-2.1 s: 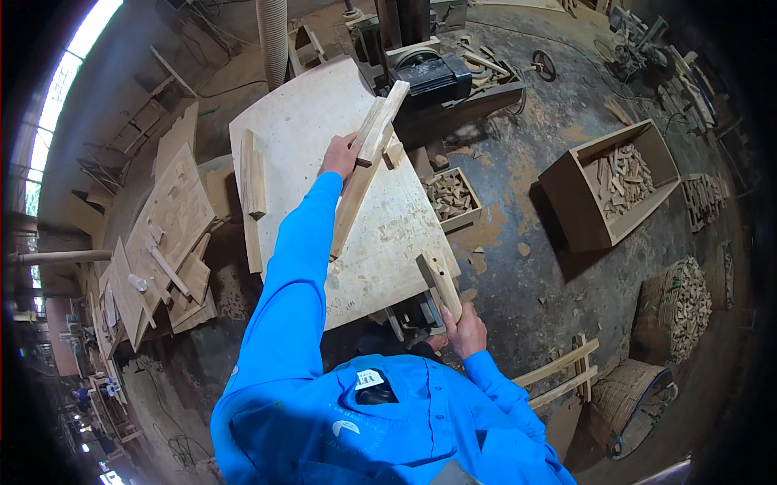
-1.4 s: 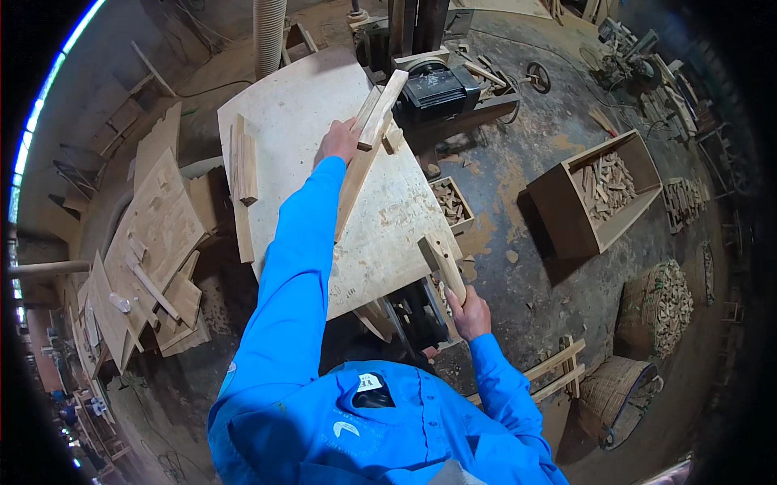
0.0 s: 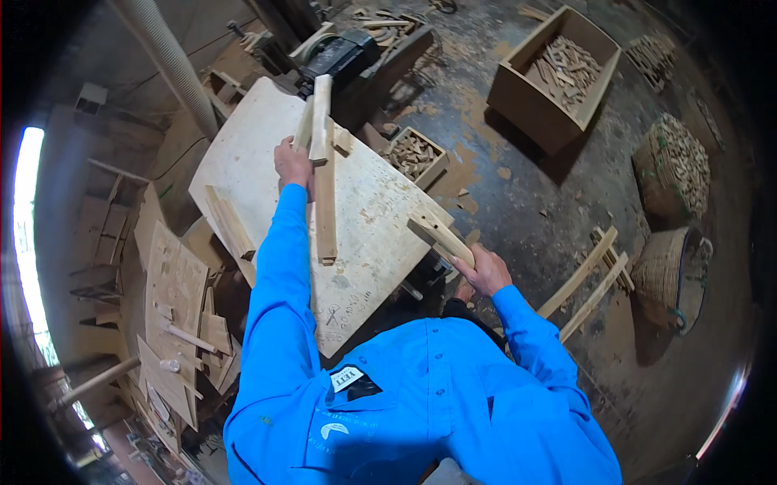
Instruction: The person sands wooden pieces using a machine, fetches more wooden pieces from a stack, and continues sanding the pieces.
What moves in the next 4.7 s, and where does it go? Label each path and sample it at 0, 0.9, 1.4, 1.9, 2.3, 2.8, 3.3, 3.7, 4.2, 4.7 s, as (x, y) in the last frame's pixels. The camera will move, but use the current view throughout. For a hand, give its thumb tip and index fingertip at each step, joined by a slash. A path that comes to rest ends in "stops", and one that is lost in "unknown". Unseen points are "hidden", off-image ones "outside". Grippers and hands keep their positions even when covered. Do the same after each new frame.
small wooden piece: (303, 124) (313, 118) (310, 114) (302, 103) (297, 100) (302, 99) (290, 99) (296, 107) (306, 105) (304, 112)
plywood sliding table with jig and wooden handle: (313, 212) (313, 200) (311, 194) (305, 181) (300, 174) (300, 178) (308, 183) (298, 187) stops
left hand: (301, 146)/(294, 137) (314, 137)/(310, 137) (310, 130)/(306, 133) (304, 114)/(301, 119) (298, 107)/(295, 113) (301, 108)/(298, 114) (289, 106)/(285, 110) (299, 118)/(296, 119) (299, 121)/(292, 114) (303, 123)/(301, 124)
right hand: (456, 259)/(472, 258) (458, 260)/(473, 257) (454, 259)/(471, 259) (448, 245)/(464, 245) (441, 233)/(458, 234) (441, 238)/(458, 238) (431, 237)/(450, 236) (439, 242)/(457, 242) stops

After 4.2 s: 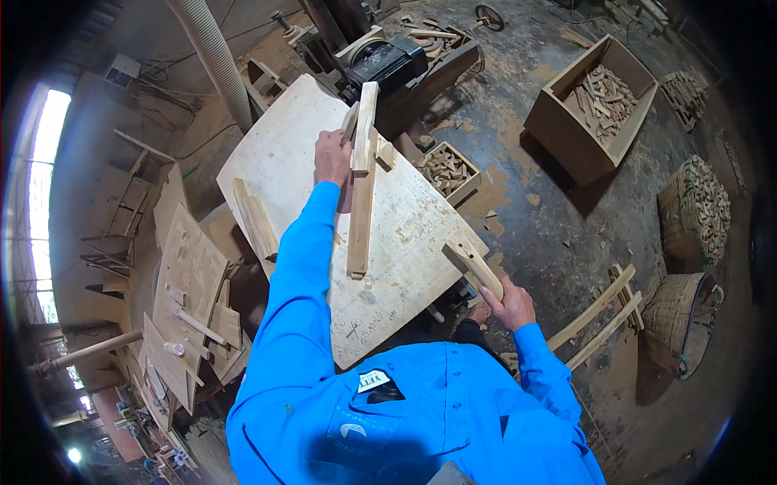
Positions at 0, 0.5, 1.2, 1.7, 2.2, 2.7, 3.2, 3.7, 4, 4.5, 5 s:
left hand: (340, 140)/(332, 131) (344, 142)/(341, 142) (348, 129)/(346, 131) (343, 125)/(340, 128) (344, 118)/(340, 122) (341, 118)/(336, 118) (337, 127)/(331, 124) (335, 139)/(329, 135) (344, 137)/(342, 138) (351, 122)/(351, 125) (349, 121)/(348, 124)

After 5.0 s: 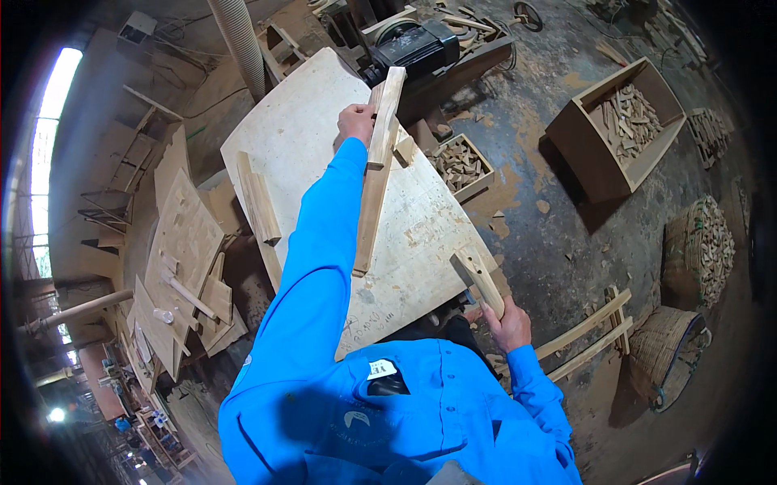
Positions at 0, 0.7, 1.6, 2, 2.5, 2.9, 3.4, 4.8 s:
small wooden piece: (375, 99) (369, 92) (373, 94) (363, 104) (450, 310) (600, 239) hidden hidden
plywood sliding table with jig and wooden handle: (354, 198) (351, 201) (341, 204) (332, 209) (360, 235) (383, 246) (378, 246) (334, 252)
left hand: (371, 106)/(369, 109) (366, 97)/(364, 99) (369, 99)/(364, 97) (363, 109)/(356, 103) (439, 312)/(443, 294) (478, 333)/(483, 313) outside outside
right hand: (484, 306)/(498, 304) (483, 300)/(498, 300) (488, 299)/(503, 303) (489, 301)/(505, 304) (473, 324)/(489, 299) (601, 255)/(597, 250) (492, 311)/(501, 287) (502, 316)/(513, 296)

